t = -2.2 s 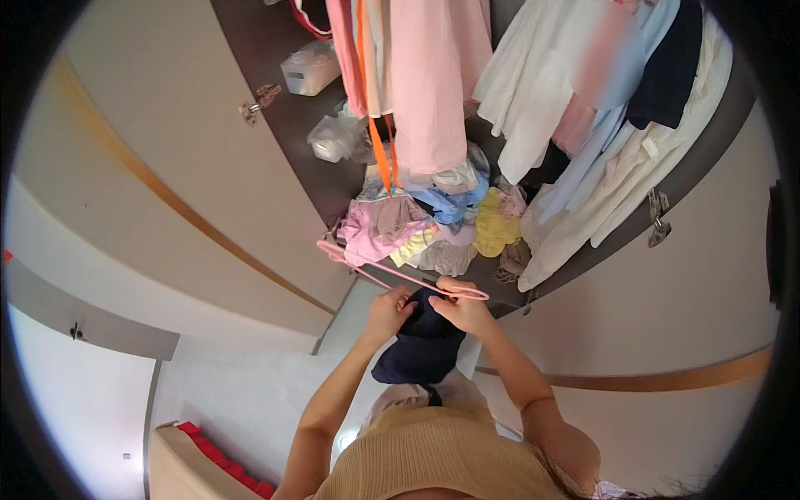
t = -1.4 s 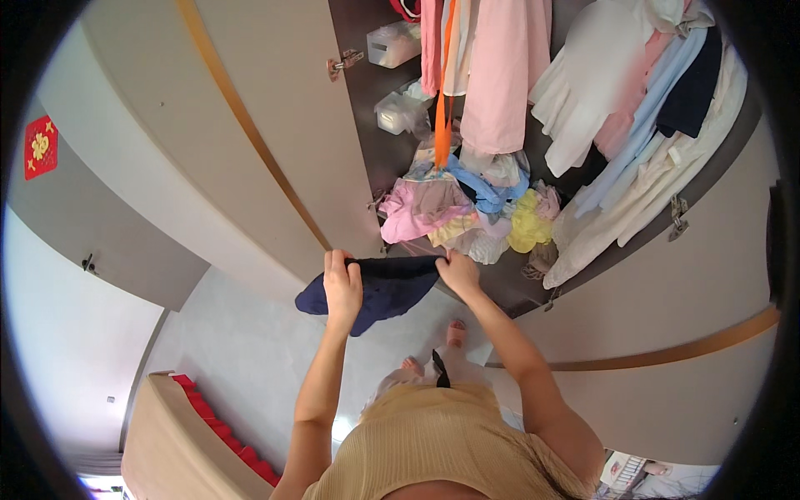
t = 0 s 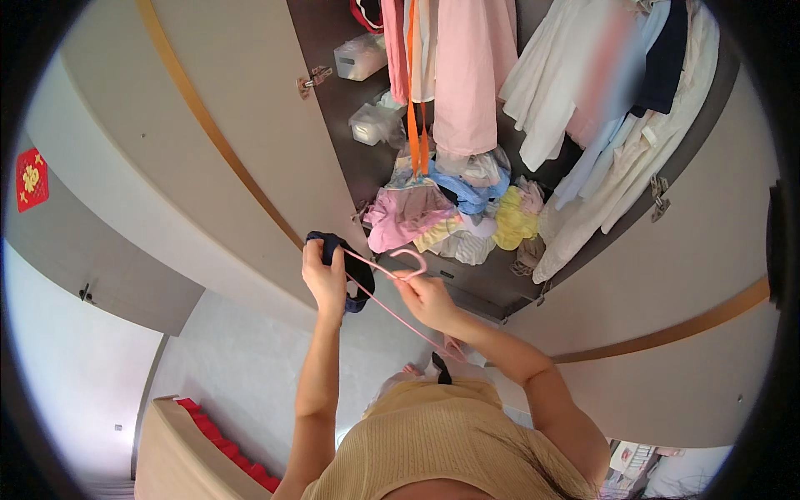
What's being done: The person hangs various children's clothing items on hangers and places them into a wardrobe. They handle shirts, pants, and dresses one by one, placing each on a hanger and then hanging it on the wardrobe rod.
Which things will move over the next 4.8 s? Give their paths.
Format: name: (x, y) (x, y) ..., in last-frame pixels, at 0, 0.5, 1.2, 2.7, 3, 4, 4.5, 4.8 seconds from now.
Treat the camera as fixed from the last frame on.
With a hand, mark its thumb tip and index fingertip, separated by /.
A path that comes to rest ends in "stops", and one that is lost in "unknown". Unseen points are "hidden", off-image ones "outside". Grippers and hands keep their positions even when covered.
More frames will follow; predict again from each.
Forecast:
navy blue top: (354, 275) (349, 234) (395, 221) (388, 267) (414, 272) (503, 71) (562, 24) outside
pink plastic hanger: (400, 287) (398, 283) (418, 244) (405, 224) (397, 234) (541, 11) outside hidden
left hand: (336, 248)/(327, 247) (372, 267)/(364, 249) (406, 316)/(408, 308) (296, 256)/(293, 243) (359, 253)/(357, 233) (541, 125)/(533, 88) (556, 57)/(553, 21) (517, 41)/(522, 25)
right hand: (398, 283)/(395, 277) (387, 257)/(389, 258) (408, 197)/(411, 209) (422, 218)/(420, 224) (405, 233)/(407, 237) (525, 67)/(537, 76) outside unknown

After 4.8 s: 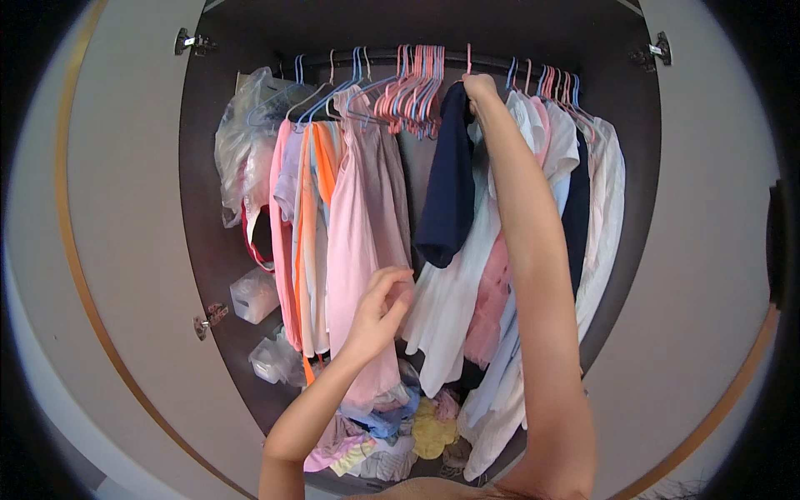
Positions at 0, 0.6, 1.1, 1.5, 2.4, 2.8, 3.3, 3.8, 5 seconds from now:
navy blue top: (448, 187) (462, 178) (457, 223) stops
pink plastic hanger: (469, 72) (486, 77) (487, 80) (487, 80) hidden hidden hidden hidden hidden
pink plastic hanger: (440, 97) (440, 97) (440, 90) (458, 77) (431, 462) (412, 469) (406, 472) (401, 475) (362, 499)
white T-shirt with pink sleeves: (382, 398) (382, 398) (382, 398) (382, 398) (382, 398) (382, 398) (387, 407) (393, 415) outside
left hand: (406, 295)/(412, 274) (411, 288)/(418, 277) (404, 298)/(412, 285) (381, 314)/(387, 304) outside outside (370, 499)/(373, 499) outside/(373, 499) outside
right hand: (463, 74)/(463, 85) (480, 93)/(482, 94) (434, 76)/(437, 80) (460, 66)/(456, 75) (432, 443)/(433, 440) (410, 434)/(411, 436) (408, 398)/(407, 401) (410, 436)/(412, 438) outside

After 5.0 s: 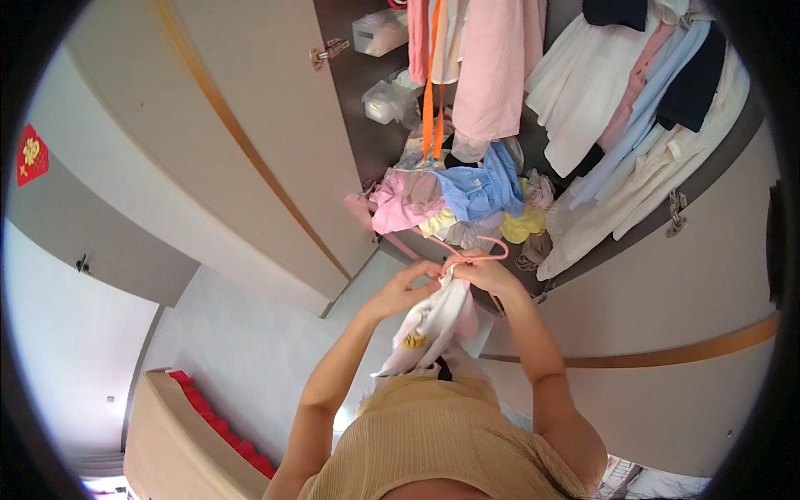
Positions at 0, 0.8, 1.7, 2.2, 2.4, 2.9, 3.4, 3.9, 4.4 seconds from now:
pink plastic hanger: (450, 254) (389, 242) (421, 265) (364, 283) (370, 270) (415, 237) (413, 196) (390, 197) (398, 222)
white T-shirt with pink sleeves: (431, 325) (384, 307) (332, 295) (309, 293) (298, 270) (358, 229) (385, 202) (383, 241) (384, 286)
left hand: (436, 286)/(440, 276) (383, 287)/(372, 285) (306, 265)/(306, 272) (306, 259)/(299, 266) (350, 266)/(341, 262) (363, 275)/(366, 257) (395, 302)/(401, 291) (407, 298)/(409, 291) (309, 252)/(308, 240)
right hand: (454, 271)/(443, 274) (419, 266)/(410, 262) (450, 263)/(442, 260) (376, 276)/(370, 273) (367, 260)/(367, 265) (408, 217)/(406, 228) (406, 154)/(409, 172) (373, 165)/(385, 174) (396, 226)/(402, 236)

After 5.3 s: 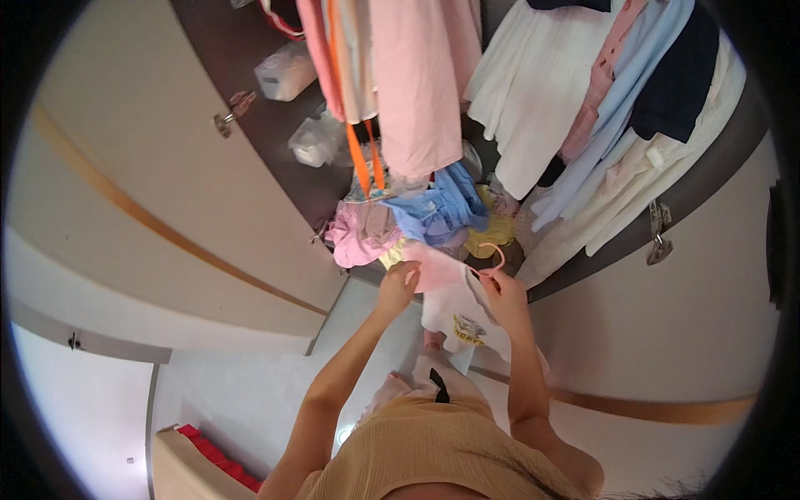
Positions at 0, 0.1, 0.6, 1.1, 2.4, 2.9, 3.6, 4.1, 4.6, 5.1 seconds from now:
pink plastic hanger: (485, 272) (497, 272) (516, 269) (454, 293) (324, 340) (349, 363) (335, 275) (340, 282) (346, 290) (380, 348)
white T-shirt with pink sleeves: (462, 312) (476, 311) (498, 282) (467, 307) (339, 317) (361, 309) (361, 331) (371, 348) (353, 346) (363, 391)
blue checked shirt: (438, 210) (438, 210) (448, 207) (405, 252) (300, 427) (314, 420) (221, 370) (275, 374) (262, 375) (239, 368)
left hand: (416, 273)/(418, 264) (435, 263)/(435, 252) (458, 221)/(457, 215) (368, 228)/(367, 226) (287, 369)/(290, 341) (310, 367)/(318, 347) (192, 344)/(188, 335) (215, 352)/(212, 351) (192, 339)/(180, 346) (212, 317)/(199, 322)
right hand: (483, 279)/(485, 277) (498, 276)/(499, 274) (515, 271)/(516, 272) (454, 296)/(464, 299) (308, 375)/(300, 382) (342, 355)/(324, 361) (341, 300)/(328, 280) (285, 338)/(275, 320) (353, 300)/(347, 284) (373, 362)/(373, 359)

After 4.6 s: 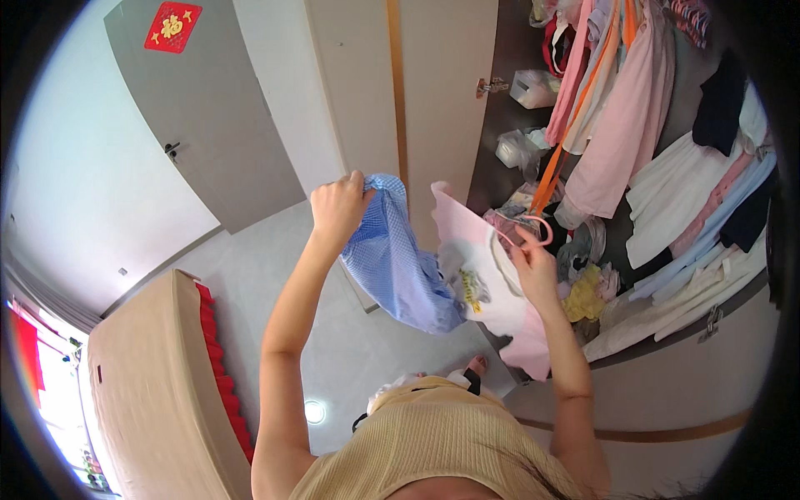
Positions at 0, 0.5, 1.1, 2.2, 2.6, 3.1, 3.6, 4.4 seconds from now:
pink plastic hanger: (515, 240) (523, 286) (470, 247) (445, 246) (417, 237) (414, 210) (399, 177) (471, 200)
white T-shirt with pink sleeves: (488, 285) (483, 315) (441, 291) (464, 307) (447, 291) (425, 260) (440, 244) (450, 265)
blue checked shirt: (394, 262) (373, 246) (404, 205) (386, 244) (383, 252) (435, 240) (416, 234) (444, 247)
left hand: (370, 192)/(356, 189) (395, 193)/(381, 188) (417, 248)/(410, 209) (435, 233)/(441, 218) (413, 227)/(409, 212) (408, 212)/(393, 206) (396, 181)/(378, 190) (456, 205)/(443, 203)
right hand: (515, 250)/(517, 238) (513, 292)/(508, 294) (464, 248)/(462, 250) (440, 259)/(440, 253) (472, 266)/(470, 258) (516, 233)/(528, 226) (533, 224)/(533, 216) (478, 217)/(483, 200)

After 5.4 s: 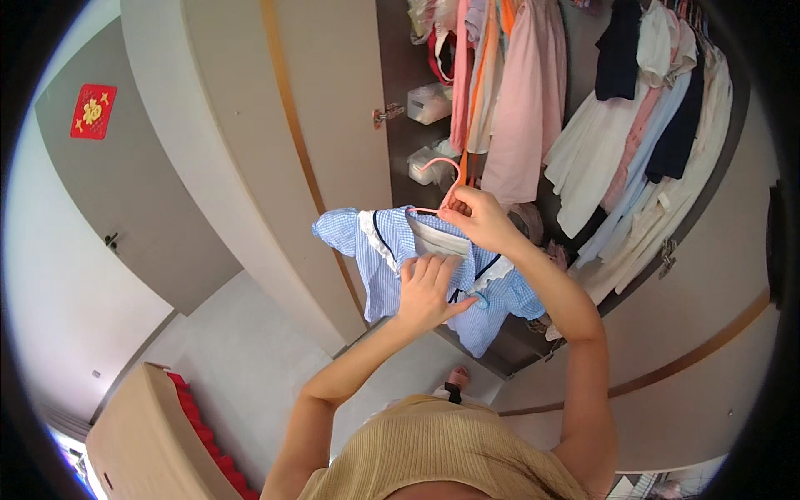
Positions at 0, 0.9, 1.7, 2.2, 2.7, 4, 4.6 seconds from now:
pink plastic hanger: (440, 210) (536, 151) outside outside outside outside hidden
white T-shirt with pink sleeves: (435, 245) (509, 248) (587, 109) (591, 99) (593, 92) (602, 84) (602, 84)
blue checked shirt: (425, 275) (537, 272) (604, 105) (600, 49) (610, 67) (614, 86) (614, 86)
blue plastic hanger: hidden hidden outside outside outside outside (530, 215)
left hand: (460, 286)/(454, 269) (519, 155)/(519, 150) (568, 147)/(568, 117) (548, 136)/(550, 121) (560, 147)/(565, 138) (508, 162)/(512, 156) (502, 276)/(498, 275)
right hand: (442, 213)/(449, 211) (628, 259)/(630, 250) (657, 31)/(666, 45) outside (630, 5)/(633, 5) outside (506, 254)/(508, 259)

